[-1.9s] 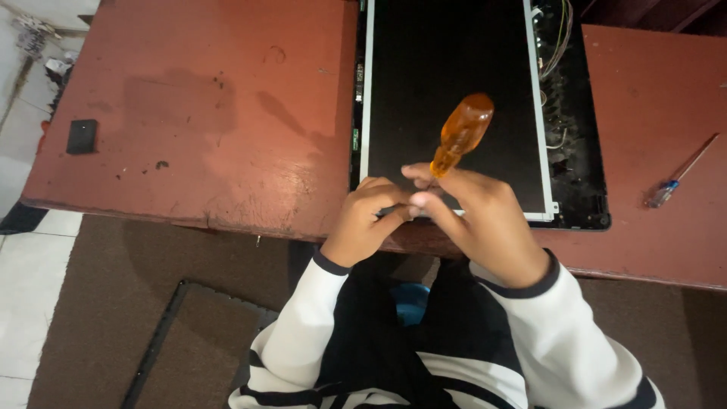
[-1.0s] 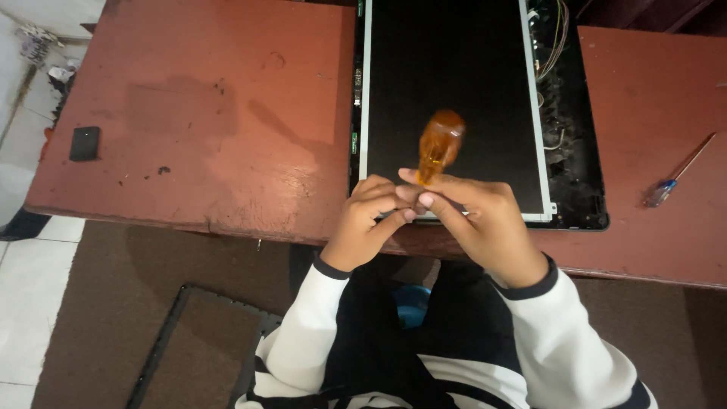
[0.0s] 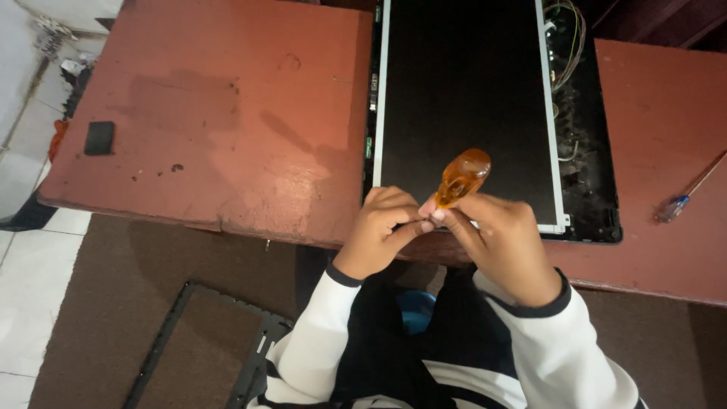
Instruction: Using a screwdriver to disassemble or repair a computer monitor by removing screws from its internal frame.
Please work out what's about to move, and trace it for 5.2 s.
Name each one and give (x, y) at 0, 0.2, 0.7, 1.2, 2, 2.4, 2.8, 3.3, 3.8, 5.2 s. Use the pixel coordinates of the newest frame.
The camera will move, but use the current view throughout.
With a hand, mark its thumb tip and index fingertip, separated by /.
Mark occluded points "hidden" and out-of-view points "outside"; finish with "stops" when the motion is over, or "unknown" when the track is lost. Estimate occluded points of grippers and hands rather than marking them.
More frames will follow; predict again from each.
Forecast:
orange-handled screwdriver: (454, 189) (485, 179) (589, 150) (581, 156) (592, 171) (609, 291) (518, 335) (521, 339) (504, 361) (403, 135)
left hand: (434, 223)/(430, 225) (432, 219)/(433, 220) (360, 200)/(359, 198) (237, 97)/(222, 101) (238, 114)/(251, 124) (348, 236)/(363, 232) (405, 267)/(422, 284) (420, 289)/(432, 304) (421, 326)/(427, 340) (375, 195)/(367, 207)
right hand: (426, 207)/(433, 210) (441, 205)/(461, 206) (538, 167)/(537, 173) (550, 159)/(552, 167) (550, 173)/(555, 177) (569, 273)/(578, 271) (591, 377)/(563, 351) (600, 377)/(565, 354) (543, 404)/(515, 362) (373, 169)/(383, 169)

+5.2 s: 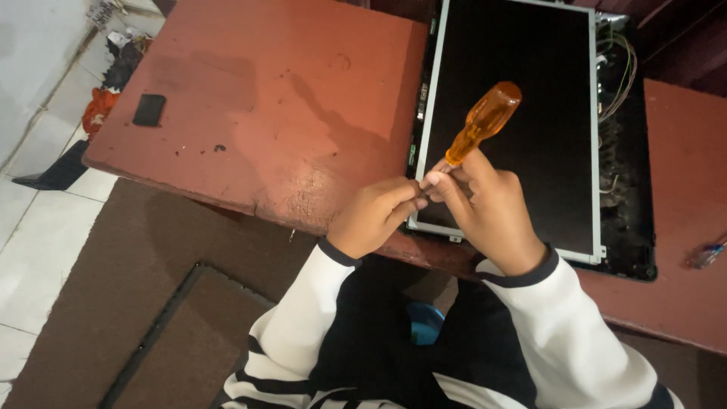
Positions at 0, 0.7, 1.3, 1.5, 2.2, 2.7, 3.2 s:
orange-handled screwdriver: (467, 142) (463, 135) (453, 143) (454, 145) (453, 146) (464, 152) (682, 222)
left hand: (426, 197)/(415, 209) (417, 196)/(415, 198) (421, 201)/(418, 205) (420, 202)/(414, 194) (421, 199)/(418, 203) (424, 201)/(423, 207) (426, 222)/(411, 204)
right hand: (432, 171)/(440, 173) (415, 180)/(426, 180) (413, 183)/(409, 170) (414, 181)/(422, 172) (414, 180)/(418, 179) (417, 185)/(421, 176) (625, 244)/(609, 250)

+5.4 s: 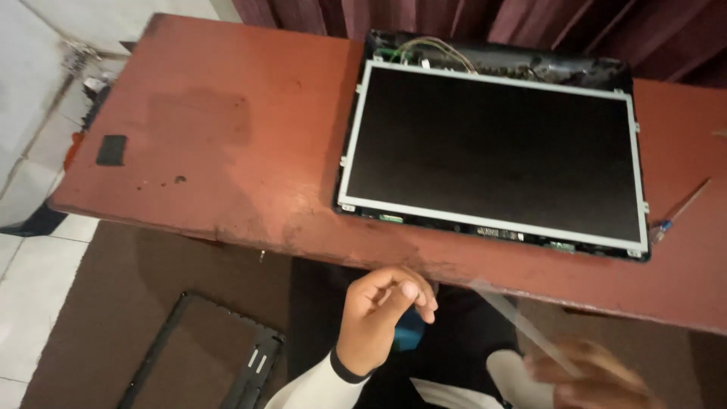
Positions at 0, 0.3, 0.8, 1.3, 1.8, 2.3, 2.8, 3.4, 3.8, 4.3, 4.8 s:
orange-handled screwdriver: (534, 334) (589, 339) (500, 382) (499, 381) (506, 380) (495, 382) (491, 389) (496, 389) (493, 387) (499, 236) (368, 121)
left hand: (417, 284)/(422, 307) (428, 293)/(436, 314) (430, 308)/(430, 334) (423, 310)/(424, 335) (423, 313)/(421, 330) (419, 306)/(416, 333) (419, 308)/(416, 336) (418, 317)/(423, 329) (406, 320)/(413, 329) (384, 250)/(370, 247) (349, 183)/(348, 195)
right hand: outside/(559, 385) (572, 394)/(540, 355) outside/(549, 406) outside/(543, 404) outside/(541, 397) outside outside outside outside/(526, 400) (408, 243)/(422, 247) (339, 163)/(341, 171)

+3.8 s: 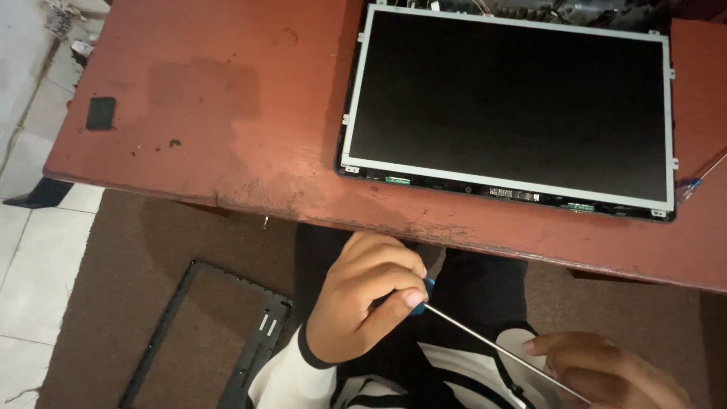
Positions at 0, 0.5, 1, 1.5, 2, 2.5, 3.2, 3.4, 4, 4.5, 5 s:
orange-handled screwdriver: (505, 353) (522, 196) (372, 69) (374, 76) (370, 76) (350, 95) (338, 117) (356, 111) (344, 105) (326, 109) (544, 95)
left hand: (418, 289)/(424, 298) (392, 214)/(377, 212) (353, 144)/(352, 158) (353, 141)/(352, 157) (356, 145)/(355, 156) (360, 160)/(359, 157) (352, 155)/(355, 157) (356, 156)/(361, 156) (358, 167)/(349, 156) (348, 157)/(355, 153) (359, 159)/(346, 151)
right hand: (568, 395)/(539, 366) (420, 206)/(434, 211) (341, 120)/(343, 128) (343, 113)/(354, 134) (341, 120)/(351, 134) (337, 134)/(357, 139) (329, 136)/(348, 139) (340, 134)/(358, 146) (331, 141)/(347, 133) (336, 143)/(337, 142) (493, 123)/(491, 131)

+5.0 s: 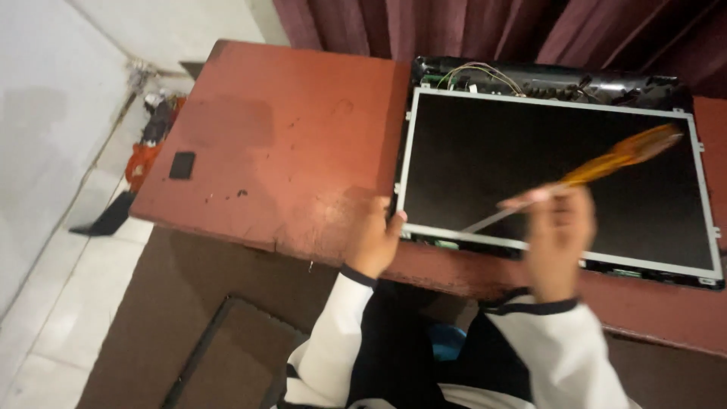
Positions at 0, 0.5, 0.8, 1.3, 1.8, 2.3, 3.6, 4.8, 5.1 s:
orange-handled screwdriver: (585, 174) (626, 209) (624, 209) (638, 266) (495, 351) (493, 358) (493, 353) (526, 352) (588, 340)
opened LCD monitor: (551, 170) (552, 187) stops
left hand: (406, 215)/(392, 206) (294, 142)/(282, 136) (293, 122)/(289, 126) (303, 178)/(309, 198) (445, 270)/(450, 284) (462, 282)/(470, 298) (459, 279)/(468, 284) (436, 270)/(444, 253) (464, 254)/(463, 243)
right hand: (537, 194)/(536, 202) (611, 208)/(610, 216) (608, 209)/(607, 216) (615, 254)/(619, 265) outside/(509, 380) outside/(516, 387) outside/(510, 377) (539, 383)/(525, 352) (521, 310)/(521, 305)

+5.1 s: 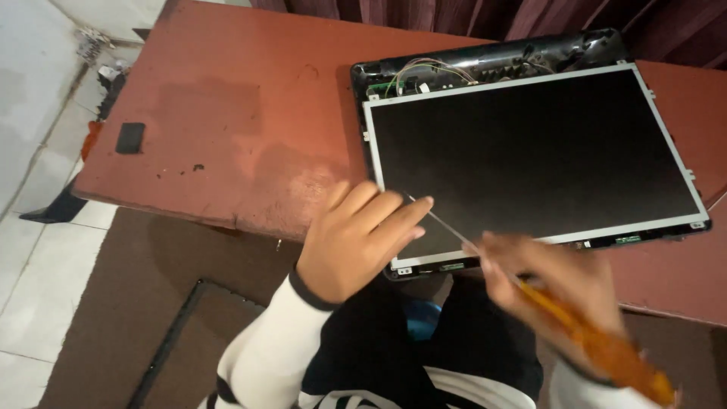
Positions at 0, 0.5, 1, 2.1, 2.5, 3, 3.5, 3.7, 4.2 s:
orange-handled screwdriver: (545, 301) (406, 164) (408, 159) (418, 162) (405, 161) (416, 169) (398, 177) (392, 167) (431, 142)
left hand: (424, 219)/(423, 207) (392, 208)/(389, 205) (394, 211)/(387, 209) (397, 215)/(389, 204) (395, 216)/(388, 204) (398, 213)/(393, 207) (389, 210)/(386, 211) (390, 208)/(389, 212) (375, 187)/(374, 182)
right hand: (480, 274)/(480, 269) (385, 203)/(395, 190) (385, 198)/(393, 191) (377, 198)/(384, 191) (377, 199)/(383, 187) (371, 193)/(377, 188) (372, 203)/(378, 194) (380, 197)/(379, 195) (397, 174)/(404, 176)

